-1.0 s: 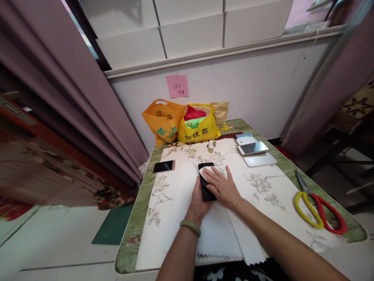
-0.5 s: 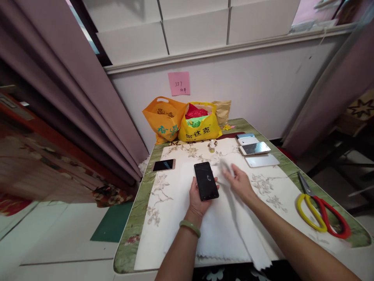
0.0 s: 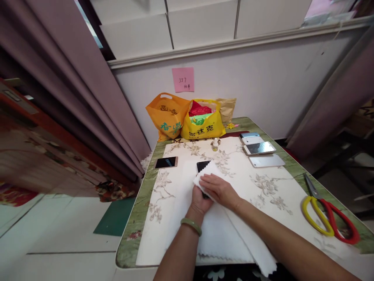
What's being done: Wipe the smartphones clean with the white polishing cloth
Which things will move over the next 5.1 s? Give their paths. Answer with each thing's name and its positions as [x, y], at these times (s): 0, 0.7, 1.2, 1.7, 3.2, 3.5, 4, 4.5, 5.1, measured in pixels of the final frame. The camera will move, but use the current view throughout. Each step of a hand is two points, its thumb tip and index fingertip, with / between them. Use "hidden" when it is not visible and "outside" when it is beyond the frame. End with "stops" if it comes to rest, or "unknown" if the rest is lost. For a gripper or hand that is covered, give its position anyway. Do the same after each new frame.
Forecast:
white-backed smartphone with black screen: [205, 178] [214, 189] [211, 181] hidden [210, 182] [207, 178] [209, 184] [211, 183] [209, 176]
right hand: [207, 188]/[199, 181] [214, 180]/[206, 173] [213, 191]/[204, 188] [216, 200]/[204, 197] [237, 184]/[228, 179] [225, 190]/[220, 176] [207, 189]/[203, 171] [225, 198]/[216, 192] [217, 198]/[214, 193]

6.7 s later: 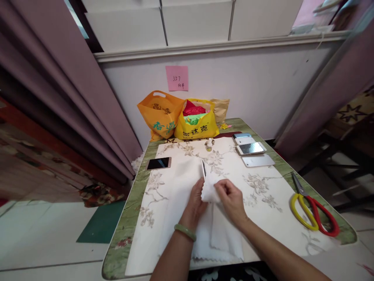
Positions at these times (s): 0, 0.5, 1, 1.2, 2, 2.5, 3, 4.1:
white-backed smartphone with black screen: [205, 178] [208, 176] [212, 185] [210, 178] [205, 178] [205, 178] [206, 183] hidden
left hand: [205, 179]/[209, 179] [210, 181]/[209, 178] [210, 182]/[211, 179] [211, 182]/[211, 177] [199, 179]/[202, 174] [199, 178]/[205, 177] [199, 177]/[206, 175] unknown
right hand: [219, 183]/[219, 187] [213, 194]/[218, 197] [210, 165]/[214, 170] [213, 189]/[219, 193] [226, 188]/[228, 193] [210, 193]/[206, 185] [209, 172]/[209, 171] [201, 191]/[200, 191]

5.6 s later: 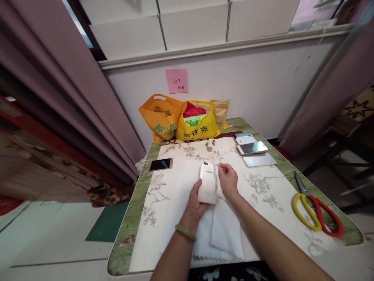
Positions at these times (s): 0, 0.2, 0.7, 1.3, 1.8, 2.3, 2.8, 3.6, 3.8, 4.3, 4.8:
white-backed smartphone with black screen: [207, 183] [207, 183] [201, 179] [201, 179] [203, 179] [205, 182] [204, 179] [195, 174] [179, 170] [179, 161] [207, 176]
white polishing cloth: [213, 217] [212, 218] [211, 219] [212, 219] [213, 217] [212, 217] [212, 217] [225, 208] [220, 207] [215, 201] [215, 204]
left hand: [201, 180]/[208, 176] [200, 179]/[207, 175] [195, 178]/[205, 173] [194, 177]/[206, 174] [196, 178]/[204, 174] [199, 177]/[207, 172] [198, 179]/[205, 175] [187, 172]/[195, 168] [172, 170]/[179, 164] [170, 161]/[178, 157] [200, 175]/[209, 171]
right hand: [218, 166]/[218, 167] [215, 172]/[217, 173] [209, 196]/[213, 199] [215, 193]/[217, 194] [212, 188]/[205, 183] [206, 185]/[205, 166] [208, 197]/[201, 184] [247, 168]/[246, 167] [243, 167]/[245, 166] [242, 168]/[241, 169] unknown

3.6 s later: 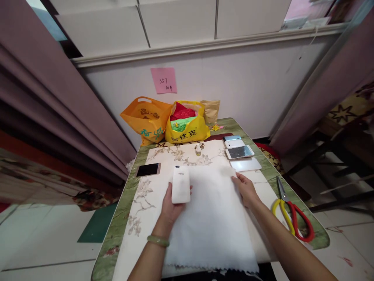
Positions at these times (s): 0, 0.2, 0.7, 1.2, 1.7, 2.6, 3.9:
white-backed smartphone with black screen: [181, 184] [165, 179] [165, 170] [193, 185] [192, 186] [193, 186] [189, 186]
white polishing cloth: [209, 217] [205, 215] [201, 209] [199, 214] [196, 221] [197, 220] [192, 216]
left hand: [172, 183]/[181, 177] [157, 180]/[165, 173] [156, 171]/[165, 165] [186, 185]/[195, 179] [188, 187]/[194, 182] [188, 188]/[194, 181] [183, 185]/[193, 181]

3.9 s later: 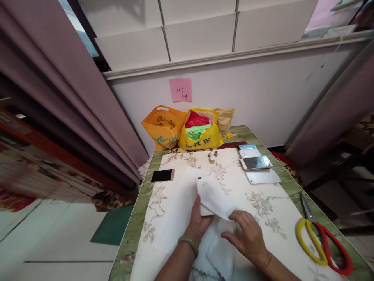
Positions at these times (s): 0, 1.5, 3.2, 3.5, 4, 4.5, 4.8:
white-backed smartphone with black screen: [205, 195] [206, 195] [197, 195] [197, 197] [197, 199] [199, 197] [200, 197]
white polishing cloth: [210, 228] [213, 236] [202, 238] [203, 232] [206, 231] [206, 233] [208, 228]
left hand: [199, 194]/[209, 190] [201, 194]/[208, 192] [191, 198]/[197, 196] [195, 193]/[203, 187] [193, 194]/[199, 189] unknown
right hand: [223, 233]/[229, 220] [204, 198]/[203, 196] [193, 226]/[184, 206] [196, 199]/[197, 179] [193, 215]/[188, 192] [194, 230]/[189, 202] [198, 191]/[195, 177]

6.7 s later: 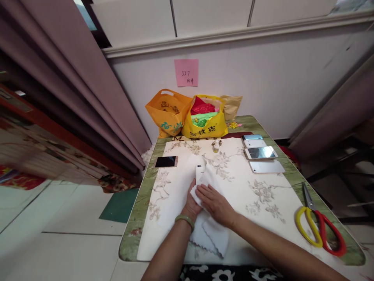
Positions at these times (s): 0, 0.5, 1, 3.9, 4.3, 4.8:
right hand: [203, 201]/[195, 189] [198, 173]/[196, 161] [218, 199]/[213, 189] [194, 197]/[189, 180] [196, 180]/[195, 165] [229, 174]/[227, 172]

